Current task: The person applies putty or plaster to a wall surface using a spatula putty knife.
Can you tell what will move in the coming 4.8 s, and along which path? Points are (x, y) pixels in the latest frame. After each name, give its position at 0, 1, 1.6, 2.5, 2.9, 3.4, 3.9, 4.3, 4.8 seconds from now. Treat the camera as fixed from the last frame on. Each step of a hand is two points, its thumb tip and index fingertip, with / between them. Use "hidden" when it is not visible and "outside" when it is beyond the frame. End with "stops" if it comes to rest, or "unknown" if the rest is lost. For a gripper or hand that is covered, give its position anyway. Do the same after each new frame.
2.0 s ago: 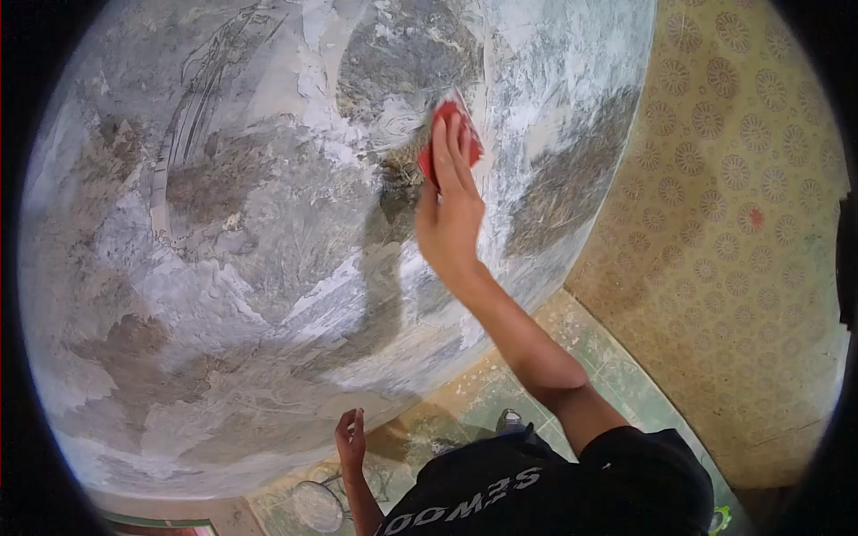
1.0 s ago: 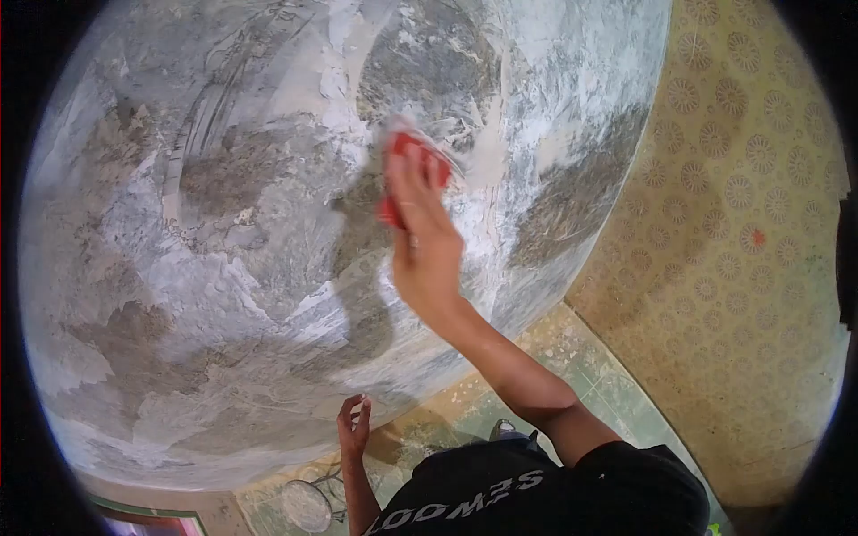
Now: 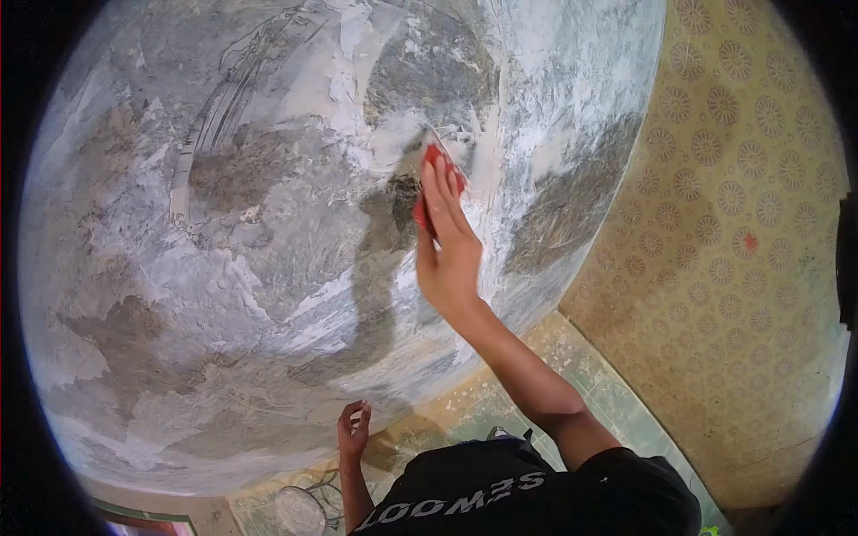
red putty knife: (440, 178) (467, 200) (423, 206) (475, 139) (460, 280) (566, 375) (584, 358) (637, 327) (640, 307)
left hand: (368, 405)/(364, 401) (349, 418)/(348, 414) (356, 416)/(354, 413) (392, 418)/(388, 414) (450, 423)/(442, 415) (508, 438)/(504, 428) (493, 468)/(491, 465) (610, 357)/(610, 358) (639, 319)/(638, 322)
right hand: (424, 225)/(422, 167) (455, 225)/(466, 183) (422, 244)/(404, 200) (472, 164)/(484, 115) (463, 301)/(452, 272) (575, 362)/(567, 362) (597, 362)/(590, 348) (645, 332)/(636, 320) (648, 316)/(640, 314)

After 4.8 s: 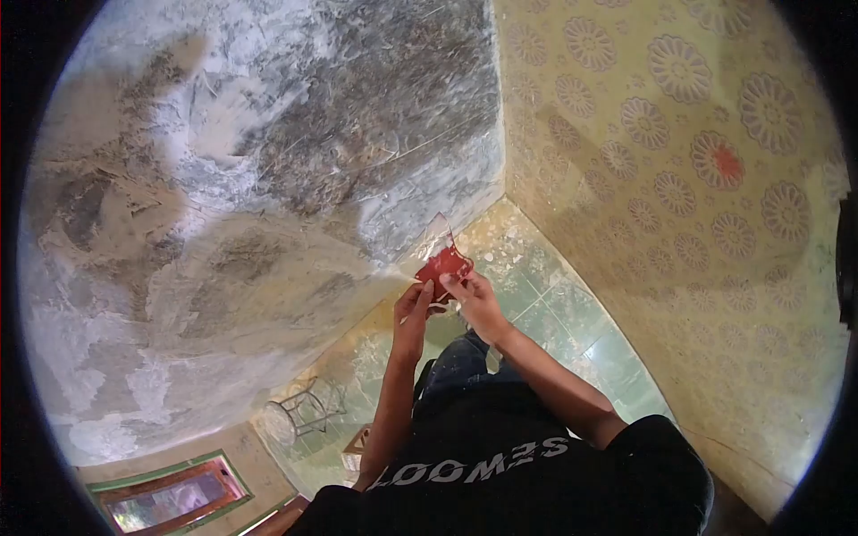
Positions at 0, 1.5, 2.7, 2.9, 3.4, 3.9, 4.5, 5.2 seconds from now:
red putty knife: (440, 264) (488, 123) (451, 177) (500, 165) (483, 153) (421, 182) (409, 214) (325, 217)
left hand: (427, 284)/(440, 284) (366, 241)/(371, 247) (310, 288)/(314, 288) (318, 292)/(322, 294) (342, 282)/(342, 285) (344, 281)/(346, 283) (327, 300)/(330, 302) (305, 293)/(309, 290)
right hand: (444, 281)/(437, 274) (497, 120)/(494, 117) (461, 172)/(459, 170) (506, 163)/(506, 161) (488, 150)/(486, 148) (426, 182)/(424, 183) (421, 212)/(414, 214) (330, 215)/(331, 213)

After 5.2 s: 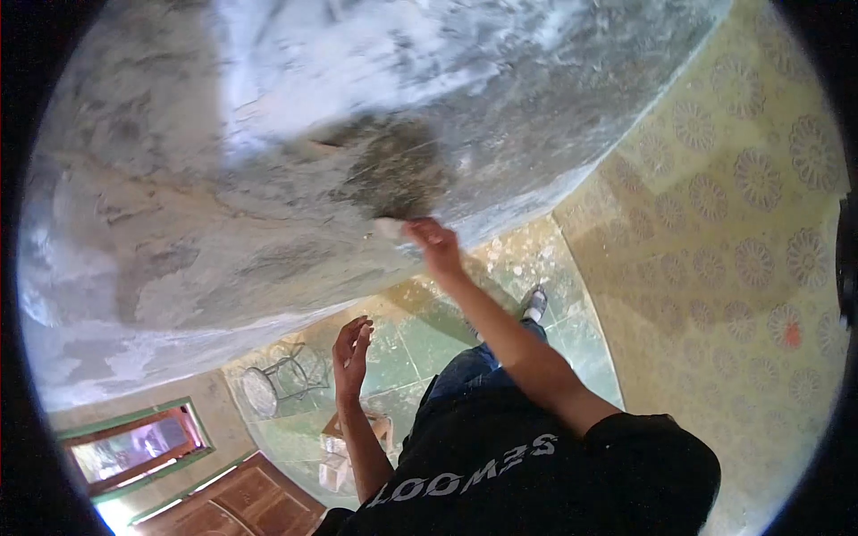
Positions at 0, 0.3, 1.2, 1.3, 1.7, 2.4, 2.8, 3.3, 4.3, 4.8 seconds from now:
red putty knife: (404, 230) (411, 235) hidden hidden hidden (629, 106) (680, 85) (545, 47) (250, 167) (580, 49)
left hand: (365, 329)/(365, 319) (347, 340)/(347, 331) (313, 370)/(313, 360) (312, 377)/(312, 367) (313, 378)/(313, 368) (346, 345)/(345, 335) (343, 348)/(341, 337) (356, 336)/(355, 328) (349, 341)/(345, 331) (343, 351)/(342, 343)
right hand: (411, 230)/(411, 227) (429, 237)/(423, 225) unknown

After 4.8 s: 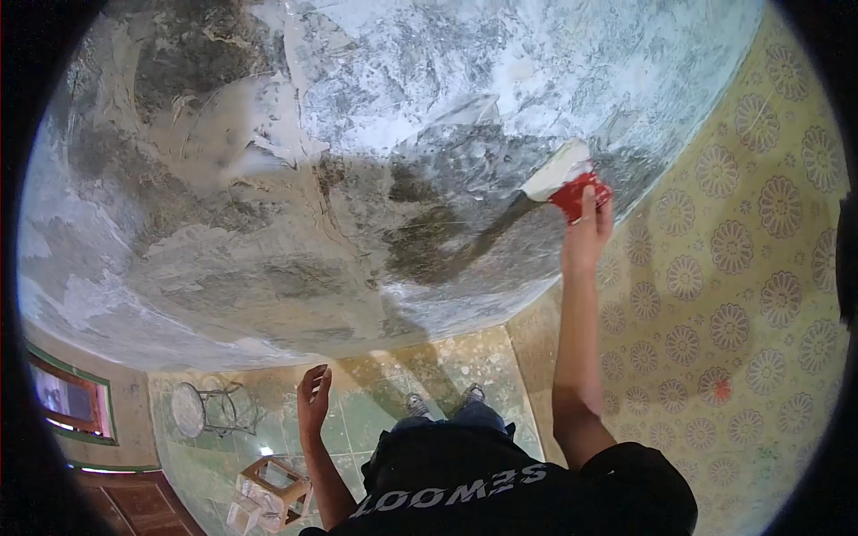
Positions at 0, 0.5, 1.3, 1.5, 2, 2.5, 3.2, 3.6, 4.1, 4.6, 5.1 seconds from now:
red putty knife: (570, 184) (545, 160) (527, 212) (422, 212) (560, 176) (449, 108) (542, 118) (366, 101) (695, 165) (685, 150) (685, 144)
left hand: (327, 373)/(325, 368) (330, 361)/(328, 356) (319, 370)/(317, 364) (317, 368)/(314, 361) (311, 366)/(310, 362) (307, 376)/(306, 372) (306, 373)/(306, 369) (316, 368)/(312, 362) (377, 355)/(373, 352) (387, 373)/(382, 370) (390, 363)/(384, 360)
right hand: (593, 188)/(586, 181) (572, 167)/(568, 161) (544, 218)/(539, 211) (443, 222)/(440, 219) (588, 185)/(585, 178) (486, 106)/(472, 103) (579, 129)/(573, 121) (402, 93)/(400, 90) (706, 175)/(704, 169) (700, 155)/(696, 147) (698, 147)/(695, 141)

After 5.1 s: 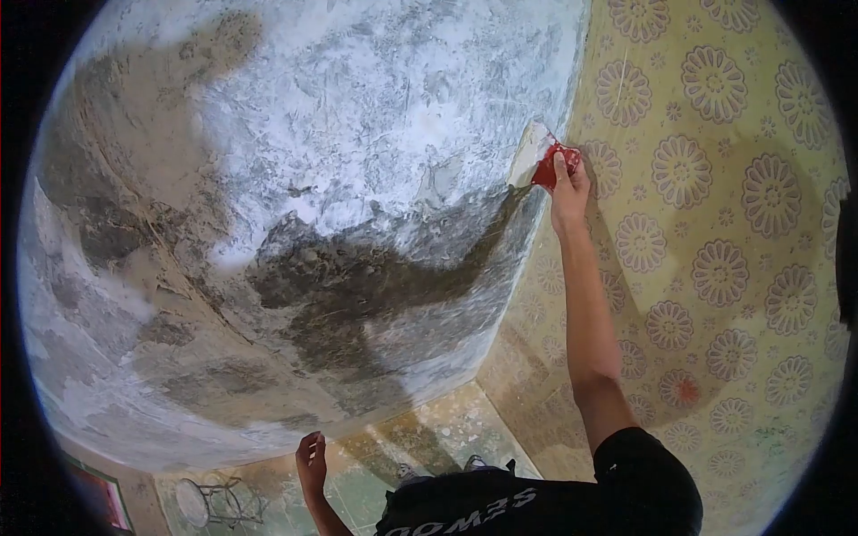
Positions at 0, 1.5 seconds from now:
red putty knife: (544, 158) (143, 234)
left hand: (321, 438)/(319, 436) (257, 482)/(258, 480)
right hand: (560, 155)/(557, 149) (146, 223)/(148, 220)

